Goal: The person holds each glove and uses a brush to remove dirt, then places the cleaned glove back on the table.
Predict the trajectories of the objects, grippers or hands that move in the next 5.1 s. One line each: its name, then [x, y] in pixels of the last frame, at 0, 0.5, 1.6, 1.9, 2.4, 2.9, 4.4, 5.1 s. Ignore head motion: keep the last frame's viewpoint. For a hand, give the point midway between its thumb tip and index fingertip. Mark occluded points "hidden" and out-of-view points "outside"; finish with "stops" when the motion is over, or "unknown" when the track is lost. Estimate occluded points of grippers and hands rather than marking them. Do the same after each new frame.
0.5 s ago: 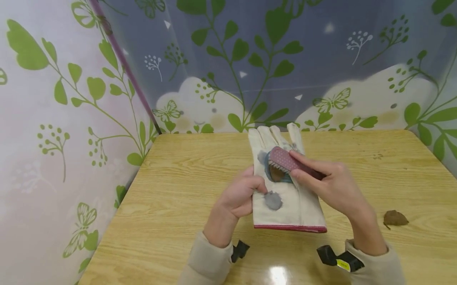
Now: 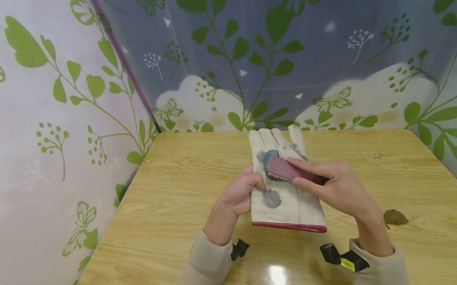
left hand: [272, 171] [278, 177] [276, 178] [273, 175] [272, 174] [274, 176] [277, 179] [275, 176]
right hand: [291, 169] [298, 165] [297, 162] [292, 169] [291, 170] [296, 164] [302, 156] [295, 165]

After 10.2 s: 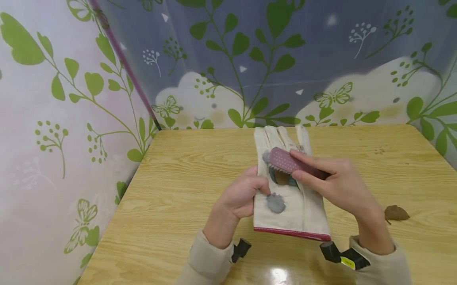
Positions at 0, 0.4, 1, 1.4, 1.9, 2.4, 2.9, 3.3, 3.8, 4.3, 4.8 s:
left hand: [278, 175] [277, 175] [275, 173] [273, 172] [273, 172] [264, 155] [269, 141] [268, 137] [284, 143] unknown
right hand: [292, 166] [294, 165] [292, 169] [296, 163] [299, 155] [305, 153] [320, 142] [321, 140] [316, 148] [302, 153] [337, 133]

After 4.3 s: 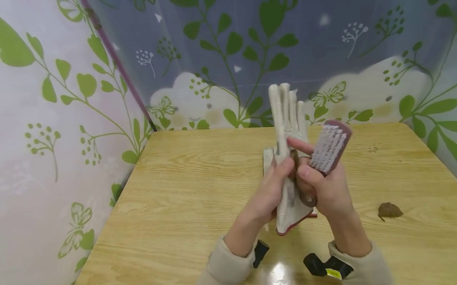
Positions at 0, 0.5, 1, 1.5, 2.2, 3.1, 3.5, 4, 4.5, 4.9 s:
right hand: [296, 152] [330, 132] [310, 144] [298, 142] [303, 143] [300, 147] [289, 150] [283, 154] [293, 144] [282, 151]

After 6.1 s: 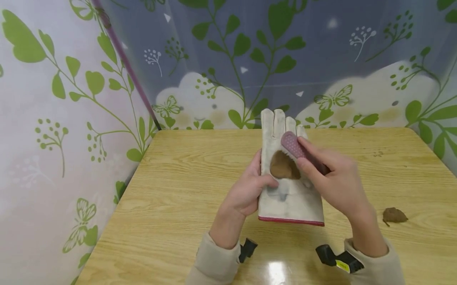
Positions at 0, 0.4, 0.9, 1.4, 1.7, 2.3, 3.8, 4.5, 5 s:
right hand: [294, 153] [289, 155] [288, 158] [295, 151] [283, 161] [283, 160] [297, 147] [296, 148] [281, 159]

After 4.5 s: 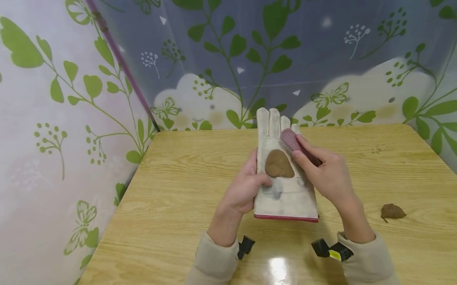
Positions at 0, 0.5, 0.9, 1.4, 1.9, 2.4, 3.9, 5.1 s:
left hand: [269, 161] [264, 157] [266, 159] [262, 157] [267, 159] [263, 156] [260, 157] [265, 159]
right hand: [292, 147] [277, 158] [290, 146] [275, 160] [287, 147] [281, 154] [280, 157] [284, 152]

